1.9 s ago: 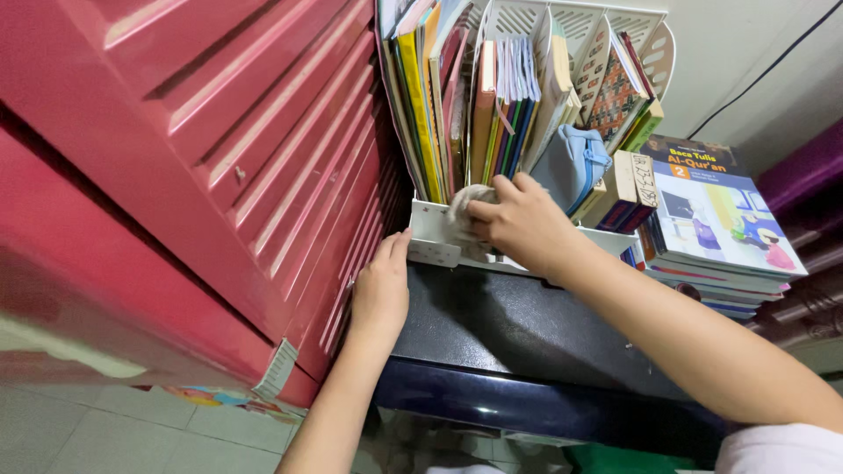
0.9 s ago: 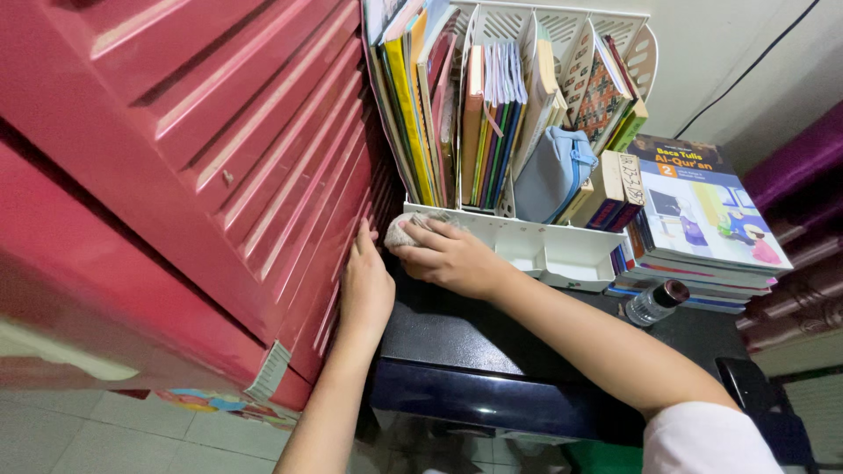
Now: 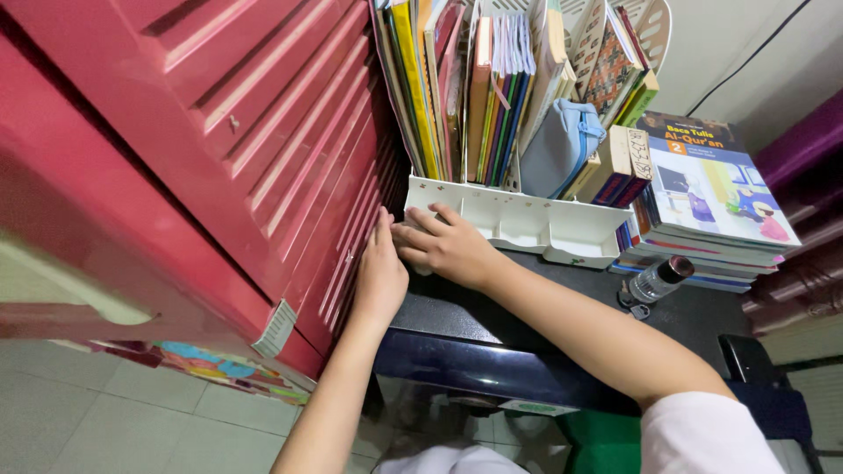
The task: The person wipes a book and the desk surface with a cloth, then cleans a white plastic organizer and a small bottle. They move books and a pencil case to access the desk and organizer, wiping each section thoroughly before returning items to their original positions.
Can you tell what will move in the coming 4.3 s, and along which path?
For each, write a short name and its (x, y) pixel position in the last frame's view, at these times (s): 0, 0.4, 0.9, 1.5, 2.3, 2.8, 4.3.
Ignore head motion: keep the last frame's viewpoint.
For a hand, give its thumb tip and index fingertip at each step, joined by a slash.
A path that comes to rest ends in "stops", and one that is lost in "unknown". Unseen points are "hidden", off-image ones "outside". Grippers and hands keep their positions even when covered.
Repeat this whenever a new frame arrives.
beige cloth: (416, 253) (459, 240) (424, 230) (444, 233) (524, 248) (580, 264) (508, 242)
left hand: (389, 254)/(380, 207) (389, 255)/(387, 211) (389, 257)/(392, 216) (394, 254)/(400, 217) (426, 256)/(448, 222) (426, 251)/(442, 217) (436, 240)/(438, 219)
right hand: (420, 260)/(400, 244) (474, 265)/(453, 255) (426, 257)/(405, 246) (448, 256)/(423, 244) (522, 268)/(507, 250) (576, 290)/(565, 271) (513, 231)/(515, 226)

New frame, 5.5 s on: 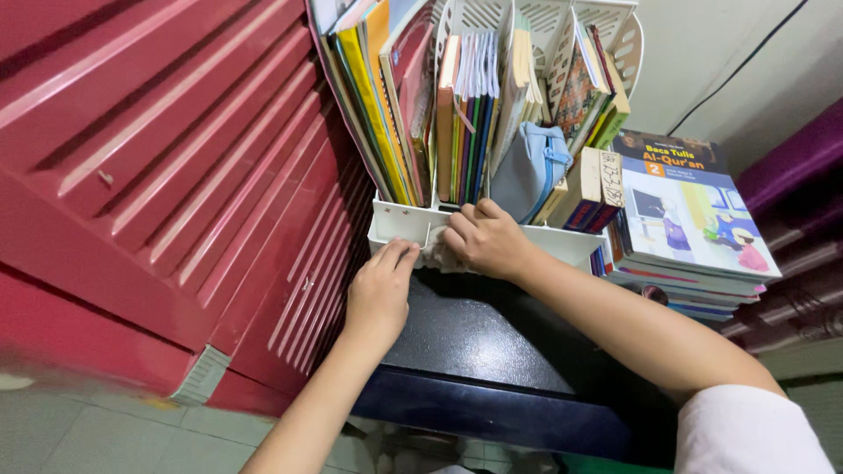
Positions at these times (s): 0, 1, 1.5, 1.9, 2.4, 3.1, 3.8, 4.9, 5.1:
beige cloth: (443, 253) (442, 256) (399, 227) (382, 190) (373, 220) (410, 276) (562, 325) (526, 371) (595, 379)
left hand: (397, 278)/(414, 248) (401, 275)/(413, 244) (407, 248)/(381, 218) (381, 196)/(362, 175) (358, 203)/(369, 205) (411, 281)/(395, 265) (566, 341)/(576, 315) (512, 389)/(529, 364) (582, 397)/(601, 373)
right hand: (455, 245)/(462, 239) (447, 259)/(457, 252) (427, 271)/(416, 212) (434, 260)/(422, 214) (432, 255)/(416, 223) (441, 253)/(426, 218) (671, 317)/(678, 285) (665, 352)/(687, 324) (660, 347)/(686, 309)

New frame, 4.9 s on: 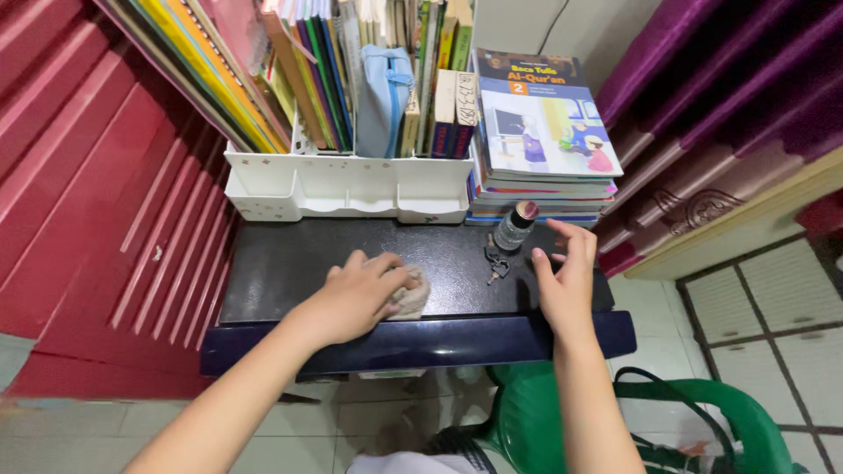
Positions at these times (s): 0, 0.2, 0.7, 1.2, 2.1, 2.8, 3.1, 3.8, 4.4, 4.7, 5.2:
beige cloth: (407, 292) (472, 289) (444, 254) (465, 258) (455, 279) (420, 267) (442, 272) (312, 241) (311, 237) (364, 234) (552, 279)
bunch of black-headed keys: (497, 262) (497, 262) (497, 262) (493, 274) (463, 299) (477, 272) (474, 276) (426, 183) (369, 189) stops
left hand: (394, 312)/(410, 286) (461, 308)/(478, 283) (433, 273)/(448, 238) (462, 261)/(473, 225) (443, 291)/(455, 276) (436, 290)/(433, 236) (459, 295)/(455, 251) (340, 230)/(311, 208) (333, 236)/(310, 210) (385, 238)/(367, 207) (537, 251)/(543, 245)
right hand: (535, 254)/(550, 223) (530, 250)/(550, 210) (518, 255)/(547, 233) (502, 273)/(504, 263) (470, 297)/(468, 295) (486, 280)/(484, 265) (478, 284)/(479, 272) (437, 187)/(433, 175) (374, 186)/(357, 178) (460, 196)/(449, 174) (556, 271)/(565, 231)

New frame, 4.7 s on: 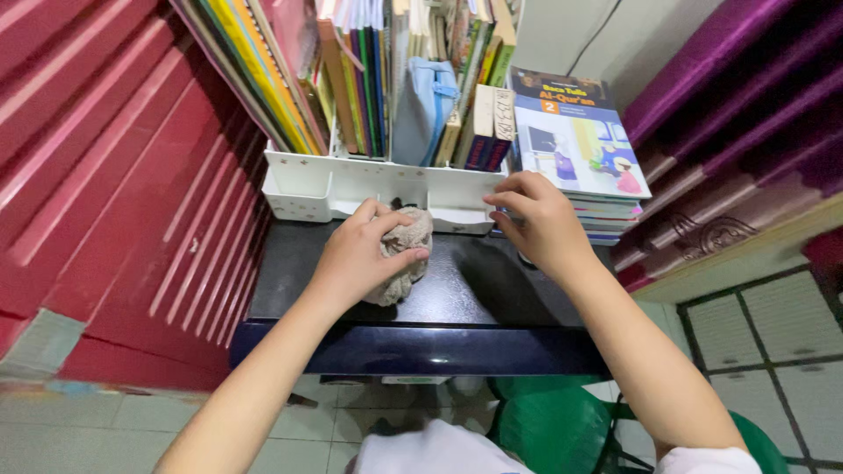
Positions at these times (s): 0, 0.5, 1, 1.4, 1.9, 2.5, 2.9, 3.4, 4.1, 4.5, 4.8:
beige cloth: (403, 250) (582, 303) (581, 267) (554, 280) (541, 249) (540, 274) (560, 245) (506, 288) (502, 291) (510, 264) (496, 268)
small clear bottle with dark cap: (547, 245) (547, 245) (541, 238) (519, 252) (508, 277) (500, 277) (517, 273) (484, 256) (467, 257) (483, 279) (465, 275)
left hand: (424, 256)/(407, 225) (570, 275)/(572, 270) (546, 264)/(526, 234) (515, 258)/(513, 230) (501, 291)/(500, 265) (494, 286)/(495, 252) (518, 299)/(514, 247) (475, 277)/(472, 238) (468, 276)/(460, 232) (483, 303)/(476, 255) (472, 290)/(468, 242)
right hand: (498, 219)/(490, 197) (586, 295)/(594, 256) (576, 292)/(590, 241) (562, 282)/(574, 241) (559, 232)/(555, 223) (537, 263)/(547, 260) (569, 242)/(571, 237) (502, 281)/(516, 277) (501, 276)/(506, 274) (515, 242)/(517, 247) (496, 256)/(497, 251)

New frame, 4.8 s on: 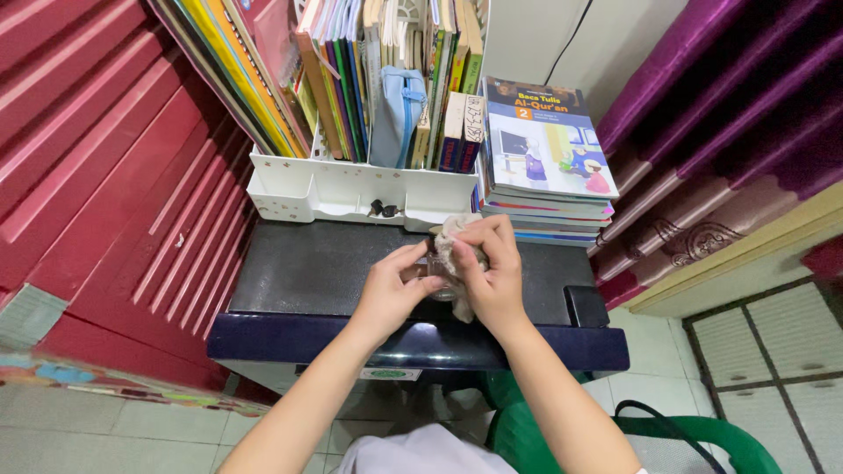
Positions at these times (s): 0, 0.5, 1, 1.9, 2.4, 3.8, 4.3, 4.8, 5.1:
beige cloth: (457, 257) (479, 270) (470, 276) (481, 298) (494, 248) (399, 195) (332, 190) (333, 198) (343, 189)
small clear bottle with dark cap: (435, 269) (455, 279) (445, 269) (459, 266) (451, 245) (367, 199) (241, 153) (254, 169) (252, 166)
left hand: (441, 282)/(438, 238) (448, 291)/(446, 242) (456, 290)/(445, 225) (447, 289)/(458, 245) (452, 269)/(447, 225) (356, 206)/(350, 181) (270, 166)/(240, 128) (263, 179)/(265, 161) (284, 187)/(263, 156)
right hand: (455, 245)/(458, 242) (477, 250)/(480, 248) (466, 262)/(473, 251) (474, 226)/(472, 237) (529, 205)/(508, 207) (416, 230)/(407, 222) (325, 195)/(316, 179) (318, 189)/(322, 175) (317, 224)/(305, 179)

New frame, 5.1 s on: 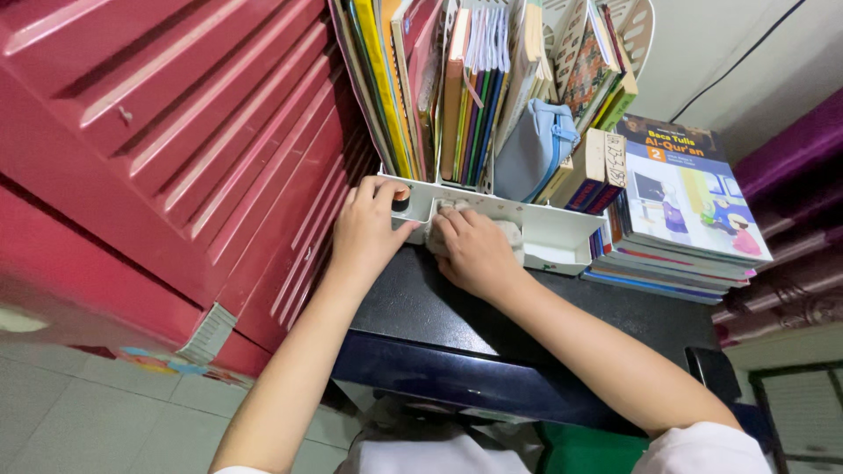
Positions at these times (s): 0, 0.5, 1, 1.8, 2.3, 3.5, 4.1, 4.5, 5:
beige cloth: (472, 232) (456, 193) (467, 187) (660, 70) (590, 88) (640, 89) (572, 93) (553, 104) (412, 179)
small clear bottle with dark cap: (398, 205) (400, 209) (405, 203) (392, 195) (384, 190) stops
bunch of pink and yellow folders and books: (390, 82) (390, 82) (390, 82) (390, 82) (390, 82) (390, 82) (373, 7) (414, 30) (416, 24)
left hand: (413, 223)/(401, 192) (415, 230)/(393, 176) (406, 220)/(401, 176) (635, 107)/(636, 68) (605, 81)/(614, 53) (601, 56)/(603, 2) (392, 62)/(331, 29) (403, 73)/(397, 45) (376, 146)/(379, 106)
right hand: (437, 263)/(437, 218) (458, 212)/(461, 172) (477, 214)/(462, 183) (693, 48)/(709, 29) (591, 90)/(594, 83) (670, 56)/(651, 45) (596, 52)/(590, 30) (572, 65)/(577, 37) (422, 199)/(410, 162)

